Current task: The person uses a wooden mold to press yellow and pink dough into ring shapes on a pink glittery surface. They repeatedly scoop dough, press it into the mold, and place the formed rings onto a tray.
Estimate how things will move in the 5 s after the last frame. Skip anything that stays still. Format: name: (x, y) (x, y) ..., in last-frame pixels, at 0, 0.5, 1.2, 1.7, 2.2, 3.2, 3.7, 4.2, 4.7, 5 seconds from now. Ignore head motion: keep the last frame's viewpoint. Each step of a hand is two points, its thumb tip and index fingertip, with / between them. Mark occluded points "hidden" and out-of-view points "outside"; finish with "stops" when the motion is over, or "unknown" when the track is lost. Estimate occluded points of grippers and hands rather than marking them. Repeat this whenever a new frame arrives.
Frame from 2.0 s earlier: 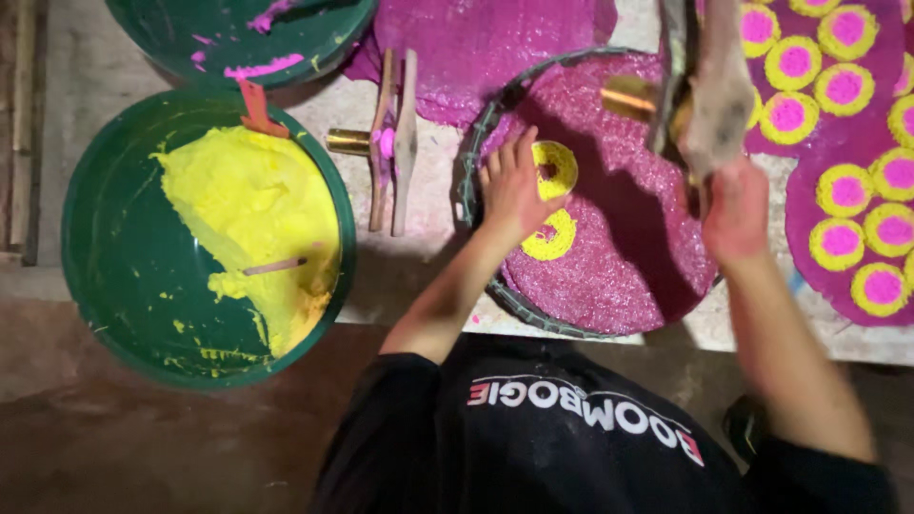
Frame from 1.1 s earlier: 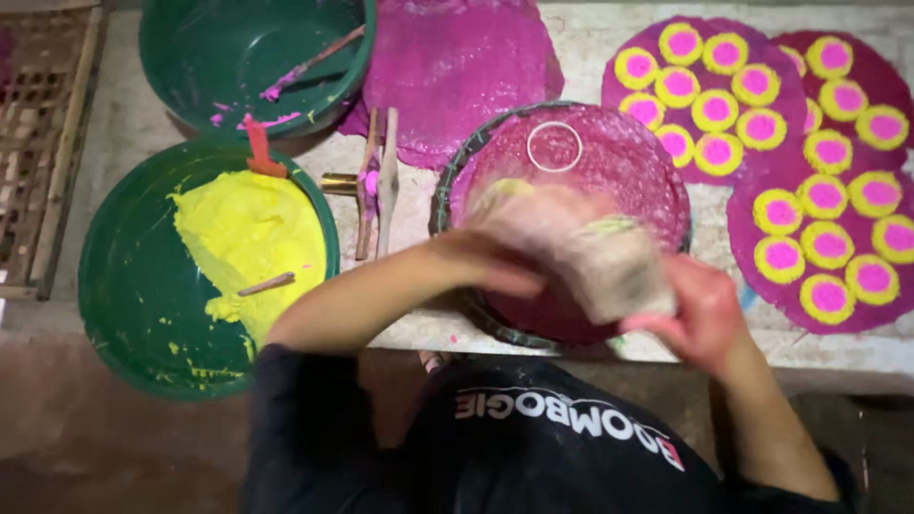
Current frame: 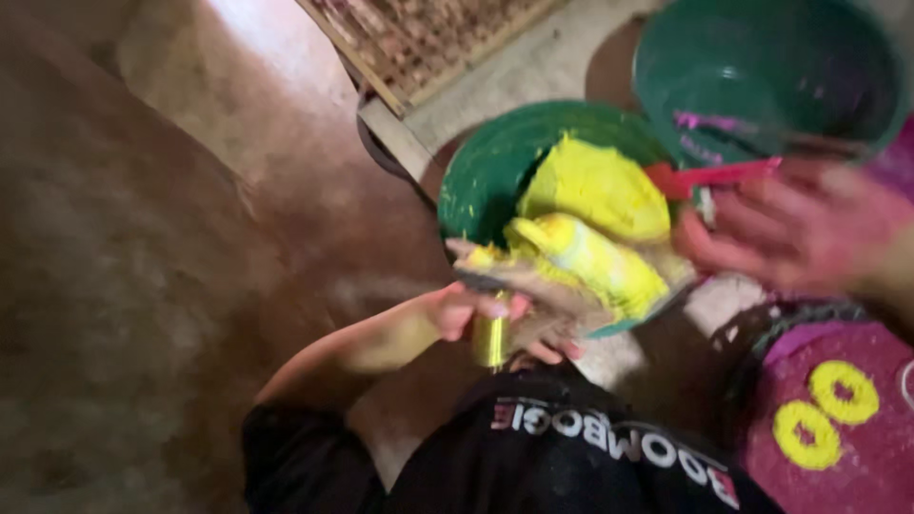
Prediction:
wooden dough press with brass nozzle: (536, 278) (451, 169) (530, 234) (534, 225) (511, 182) (527, 223) (525, 217) (445, 155) (720, 335) (730, 426)
wooden dough spreading stick: (578, 242) (567, 240) (556, 258) (560, 241) (551, 196) (546, 243) (539, 233) (558, 255) (554, 241) (553, 233)
left hand: (502, 312)/(542, 307) (476, 192)/(450, 154) (545, 247)/(549, 204) (542, 265)/(549, 199) (513, 189)/(499, 144) (532, 245)/(542, 186) (530, 247)/(535, 177) (465, 204)/(460, 171) (657, 356)/(686, 318) (679, 424)/(719, 383)
right hand: (707, 240)/(688, 210) (588, 263)/(583, 238) (594, 277)/(581, 255) (625, 283)/(597, 247) (595, 255)/(583, 209) (586, 259)/(572, 232) (581, 257)/(567, 229) (611, 271)/(591, 222) (890, 369)/(849, 281) (775, 484)/(794, 491)

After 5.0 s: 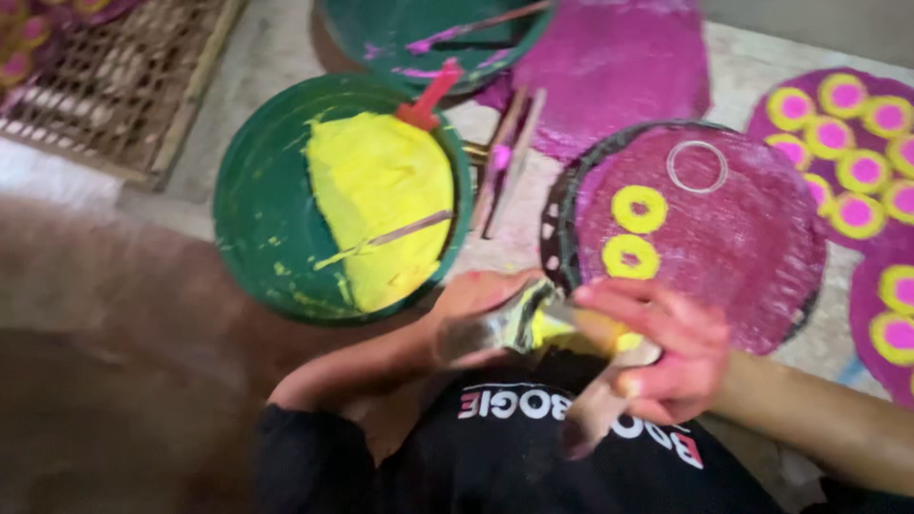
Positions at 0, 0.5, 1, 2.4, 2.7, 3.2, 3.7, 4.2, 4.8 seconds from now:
wooden dough press with brass nozzle: (564, 331) (630, 259) (824, 306) (761, 254) (654, 270) (703, 213) (656, 198) (668, 178) (769, 250)
thin white ring: (697, 167) (697, 167) (697, 167) (637, 211) (626, 201) stops
round tray lined with pink cloth: (685, 236) (685, 236) (653, 245) (699, 226) stops
left hand: (535, 351)/(546, 293) (583, 297)/(631, 251) (565, 159)/(573, 148) (633, 222)/(633, 170) (591, 152)/(671, 116) (618, 105)/(647, 84) (574, 88)/(599, 91) (599, 72)/(624, 78) (658, 171)/(673, 137)
right hand: (609, 364)/(624, 359) (690, 371)/(662, 309) (753, 394)/(778, 332) (750, 361)/(727, 303) (731, 346)/(656, 345) (776, 271)/(743, 303) (706, 230)/(690, 267) (708, 227)/(697, 259) (844, 303)/(787, 306)

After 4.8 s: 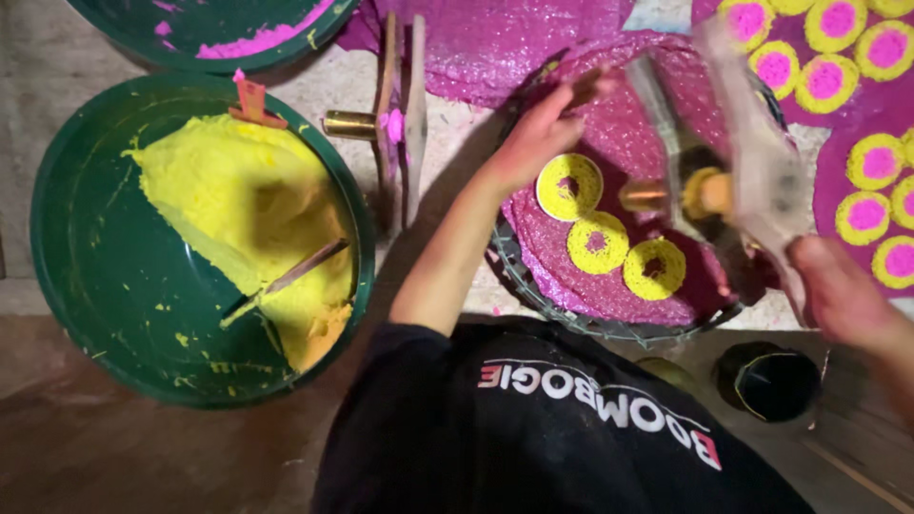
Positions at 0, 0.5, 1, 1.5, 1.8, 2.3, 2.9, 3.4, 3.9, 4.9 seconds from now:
wooden dough press with brass nozzle: (714, 186) (824, 232) (824, 255) (824, 234) (798, 231) (635, 224) (598, 166) (583, 141) (614, 109) (817, 209)
thin white ring: (568, 187) (585, 160) (592, 137) (590, 147) (577, 166) (582, 192) stops
left hand: (582, 124)/(588, 75) (572, 201)/(593, 88) (500, 158)/(496, 122) (570, 189)/(582, 164) (560, 203)/(565, 195) (518, 108)/(591, 90) (473, 87)/(494, 97) (465, 52)/(481, 66) (496, 40)/(532, 30) (513, 111)/(519, 71)
right hand: (801, 237)/(741, 238) (885, 326)/(762, 259) (878, 348)/(754, 274) (884, 327)/(756, 267) (857, 322)/(739, 266) (707, 235)/(652, 269) (649, 187)/(656, 223) (629, 171)/(633, 181) (667, 148)/(690, 136) (851, 299)/(763, 248)

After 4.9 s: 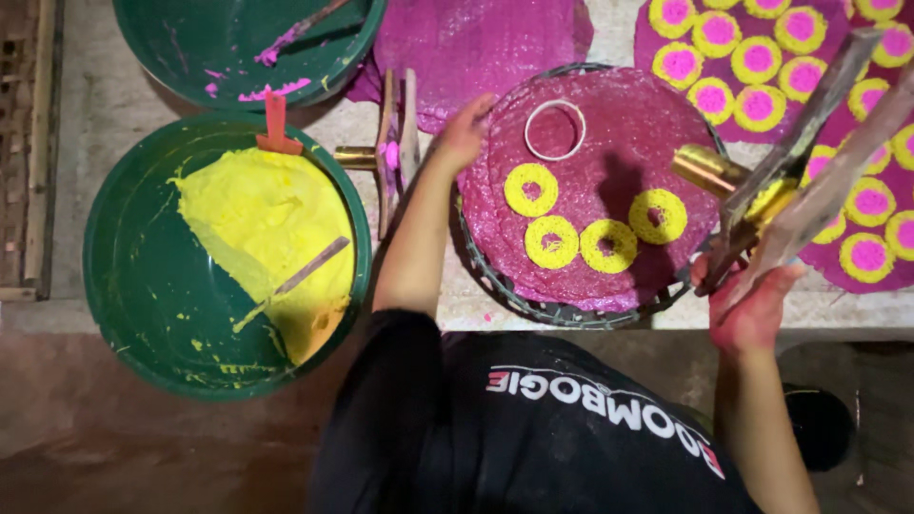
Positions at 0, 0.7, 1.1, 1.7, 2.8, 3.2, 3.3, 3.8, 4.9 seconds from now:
wooden dough press with brass nozzle: (771, 197) (714, 171) (563, 190) (541, 168) (717, 159) (785, 229) (790, 233) (598, 249) (133, 499)
thin white ring: (554, 130) (528, 172) (523, 179) (515, 192) (517, 190) (559, 169) (563, 170) (558, 214) (558, 214)
round tray lined with pink cloth: (593, 194) (573, 198) stops
left hand: (493, 127)/(498, 93) (504, 211)/(515, 181) (467, 111)/(494, 98) (441, 109)/(453, 130) (523, 224)/(523, 144) (548, 203)/(568, 120) (555, 205)/(584, 123) (570, 271)/(608, 213) outside
right hand: (809, 279)/(730, 240) (766, 243)/(688, 221) (621, 195)/(618, 242) (580, 167)/(606, 199) (766, 198)/(708, 223) (817, 280)/(747, 274) (822, 290)/(753, 275) (652, 320)/(657, 279) (271, 289)/(220, 309)

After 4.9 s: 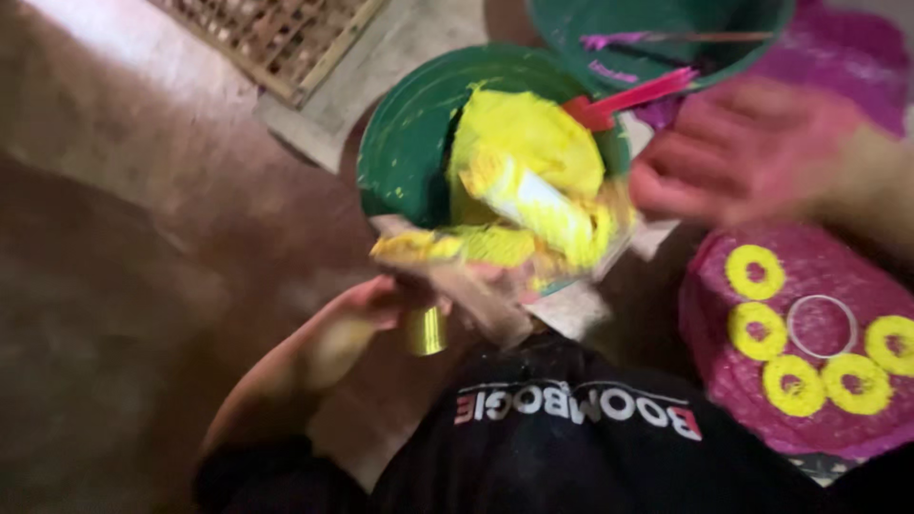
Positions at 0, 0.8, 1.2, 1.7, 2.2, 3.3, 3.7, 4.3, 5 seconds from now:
wooden dough press with brass nozzle: (478, 250) (388, 175) (377, 177) (436, 192) (450, 203) (464, 135) (496, 168) (476, 199) (417, 153)
wooden dough spreading stick: hidden (505, 111) (511, 182) (550, 189) (522, 213) (520, 181) (540, 185) (516, 201) (473, 196)
left hand: (448, 305)/(478, 286) (412, 185)/(383, 157) (402, 181)/(371, 150) (455, 199)/(430, 144) (472, 225)/(470, 187) (471, 153)/(448, 106) (479, 177)/(456, 118) (489, 220)/(478, 165) (427, 164)/(403, 127)
right hand: (671, 190)/(641, 176) (548, 126)/(524, 119) (546, 193)/(513, 187) (618, 192)/(588, 175) (608, 230)/(566, 201) (543, 203)/(539, 177) (561, 199)/(552, 187) (572, 225)/(550, 198) (505, 224)/(498, 204)

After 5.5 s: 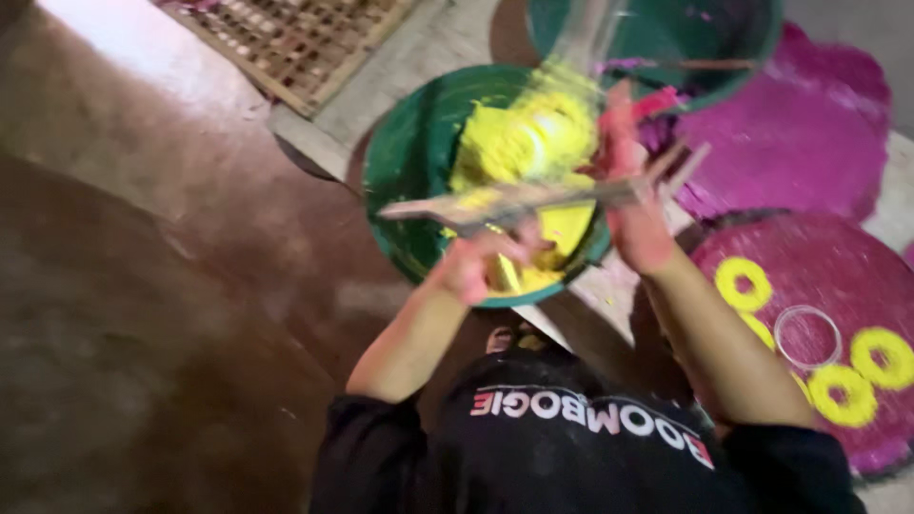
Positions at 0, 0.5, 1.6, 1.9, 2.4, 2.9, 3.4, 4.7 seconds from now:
wooden dough press with brass nozzle: (521, 186) (657, 346) outside outside (893, 308) (897, 274) outside outside
thin white ring: (807, 337) (807, 337) (807, 337) (807, 337) (807, 337) (807, 337) (826, 308) (765, 268)
round tray lined with pink cloth: (793, 336) (793, 336) (793, 336) (793, 336) (793, 336) (793, 336) (793, 336) (835, 315)
left hand: (515, 248)/(530, 227) (635, 361)/(642, 314) (906, 212)/outside (874, 164)/(902, 168) (850, 165)/(875, 179) (872, 136)/(888, 151) (841, 306)/outside (714, 307)/(718, 250)
right hand: (627, 200)/(612, 128) (727, 390)/(742, 379) outside outside/(912, 411) outside/(891, 410) outside/(882, 365) outside outside

